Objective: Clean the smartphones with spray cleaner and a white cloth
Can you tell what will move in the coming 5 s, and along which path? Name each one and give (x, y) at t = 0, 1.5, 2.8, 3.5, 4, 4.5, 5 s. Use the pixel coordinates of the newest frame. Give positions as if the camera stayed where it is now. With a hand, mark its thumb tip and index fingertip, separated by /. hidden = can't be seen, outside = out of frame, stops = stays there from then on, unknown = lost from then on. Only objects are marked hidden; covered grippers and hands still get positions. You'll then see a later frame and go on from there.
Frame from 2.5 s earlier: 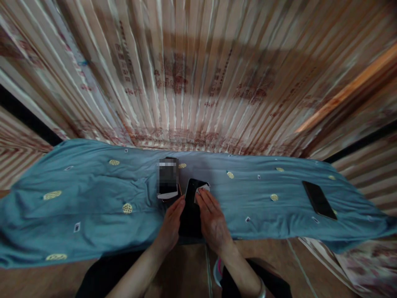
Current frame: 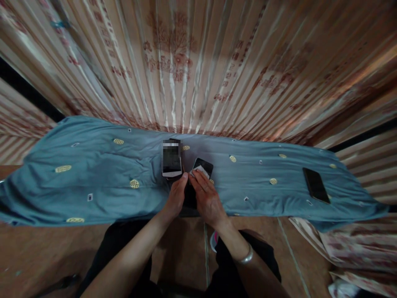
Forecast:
black smartphone: (198, 179) (193, 179) (197, 173) (194, 169) (192, 168) (191, 166) (188, 164)
white cloth: (200, 172) (202, 169) (198, 170) (193, 173) (192, 175) (189, 177) (189, 180)
left hand: (190, 172)/(198, 177) (183, 167)/(194, 170) (183, 160)/(194, 163) (181, 160)/(192, 164) (179, 158)/(191, 159) (176, 156)/(190, 157) (170, 155)/(185, 151)
right hand: (199, 190)/(188, 174) (205, 184)/(198, 165) (197, 187)/(187, 170) (192, 191)/(180, 175) (193, 193)/(178, 178) (190, 196)/(175, 183) (190, 197)/(174, 188)

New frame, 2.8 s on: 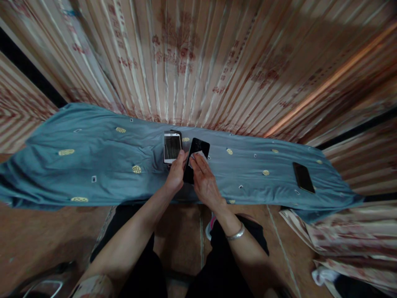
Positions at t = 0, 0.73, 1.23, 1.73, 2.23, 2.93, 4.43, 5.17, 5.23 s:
black smartphone: (196, 160) (193, 156) (192, 155) (191, 153) (188, 152) (189, 153) (188, 152) (195, 161) (196, 162)
white cloth: (197, 157) (192, 160) (191, 162) (189, 163) (189, 165) (189, 166) (194, 165) (202, 162) (204, 160)
left hand: (184, 146)/(194, 151) (182, 146)/(192, 151) (180, 144)/(191, 147) (177, 143)/(190, 145) (171, 143)/(185, 140) (172, 144)/(187, 140) (172, 142)/(187, 139) (182, 147)/(197, 147) (184, 147)/(198, 148)
right hand: (196, 173)/(187, 157) (191, 177)/(180, 161) (192, 178)/(178, 164) (189, 180)/(176, 168) (189, 181)/(175, 172) (188, 182)/(175, 172) (198, 176)/(190, 161) (207, 171)/(200, 157) (209, 169)/(202, 156)

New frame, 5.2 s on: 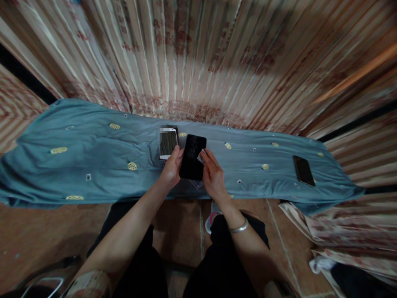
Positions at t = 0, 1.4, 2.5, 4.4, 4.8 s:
black smartphone: (193, 157) (194, 149) (203, 146) (202, 142) (202, 142)
white cloth: (201, 156) (203, 160) hidden (202, 153) (182, 152)
left hand: (179, 143)/(195, 143) (182, 139)/(194, 136) (195, 142)/(200, 144) (203, 148)/(203, 151) (183, 145)/(182, 150)
right hand: (206, 165)/(199, 151) (205, 164)/(201, 155) (209, 152)/(207, 154) unknown

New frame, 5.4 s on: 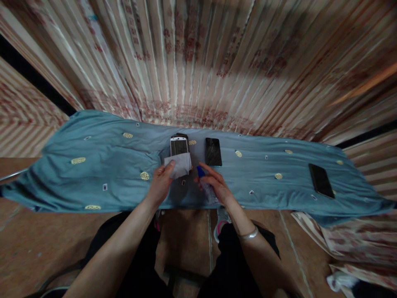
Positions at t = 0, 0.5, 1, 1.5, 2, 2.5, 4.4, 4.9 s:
white cloth: (179, 166) (188, 173) (191, 173) (193, 173) (197, 173) (202, 163) (192, 153) (189, 153)
clear spray bottle with blue cap: (207, 185) (204, 181) (208, 177) hidden hidden hidden (212, 185) (212, 185)
left hand: (178, 160)/(179, 165) (190, 169)/(195, 170) unknown
right hand: (201, 179)/(197, 163) (196, 182)/(194, 165) (201, 178)/(199, 164) (205, 184)/(200, 172) (204, 167)/(198, 168) (209, 156)/(204, 159) (194, 150)/(185, 153) (188, 151)/(180, 151)

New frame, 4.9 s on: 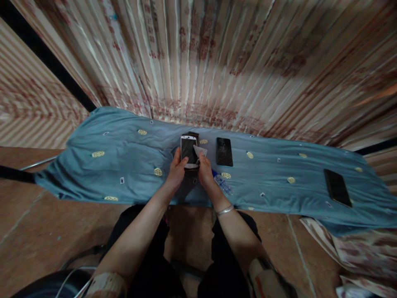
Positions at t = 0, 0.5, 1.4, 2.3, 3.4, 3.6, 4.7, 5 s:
white smartphone: (189, 151) (192, 151) (193, 152) (198, 153) (209, 163) (210, 164) (206, 177) (207, 178)
white cloth: (200, 151) (201, 153) (199, 154) (200, 155) (211, 151) (211, 151) (210, 159) (208, 158)
left hand: (187, 157)/(182, 146) (185, 154)/(181, 145) (189, 150)/(190, 146) (192, 150)/(195, 149) (199, 155)/(210, 152) (200, 155)/(209, 153) (197, 168)/(205, 163) (198, 168)/(206, 165)
right hand: (200, 149)/(191, 149) (201, 151)/(192, 149) (198, 152)/(191, 148) (196, 171)/(191, 158) (210, 166)/(206, 149) (210, 165)/(205, 149) (215, 168)/(209, 151) (212, 169)/(206, 151)

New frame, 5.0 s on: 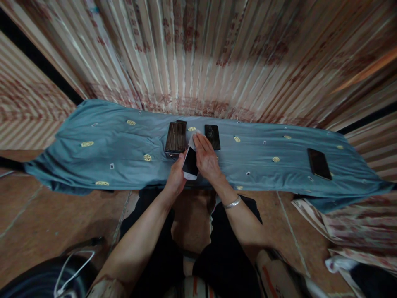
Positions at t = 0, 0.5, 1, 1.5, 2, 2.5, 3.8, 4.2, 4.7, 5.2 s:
white smartphone: (192, 159) (189, 155) (183, 153) (181, 153) (185, 156) (187, 157) (195, 164) (193, 160) (192, 157) (187, 154)
white cloth: (194, 142) (196, 141) (190, 146) (188, 150) (192, 150) (194, 151) (197, 148) (189, 153) (184, 156) (180, 161)
left hand: (183, 150)/(192, 148) (177, 150)/(188, 143) (171, 149)/(182, 143) (168, 148)/(180, 145) (172, 148)/(183, 146) (175, 150)/(186, 147) (187, 152)/(198, 152) (181, 150)/(192, 148) (174, 148)/(191, 148) (169, 146)/(184, 149)
right hand: (198, 151)/(191, 134) (200, 150)/(193, 135) (195, 155)/(187, 143) (193, 158)/(184, 148) (196, 159)/(187, 150) (198, 157)/(189, 148) (202, 156)/(193, 146) (193, 162)/(183, 153) (188, 166)/(179, 157) (185, 172)/(173, 166)

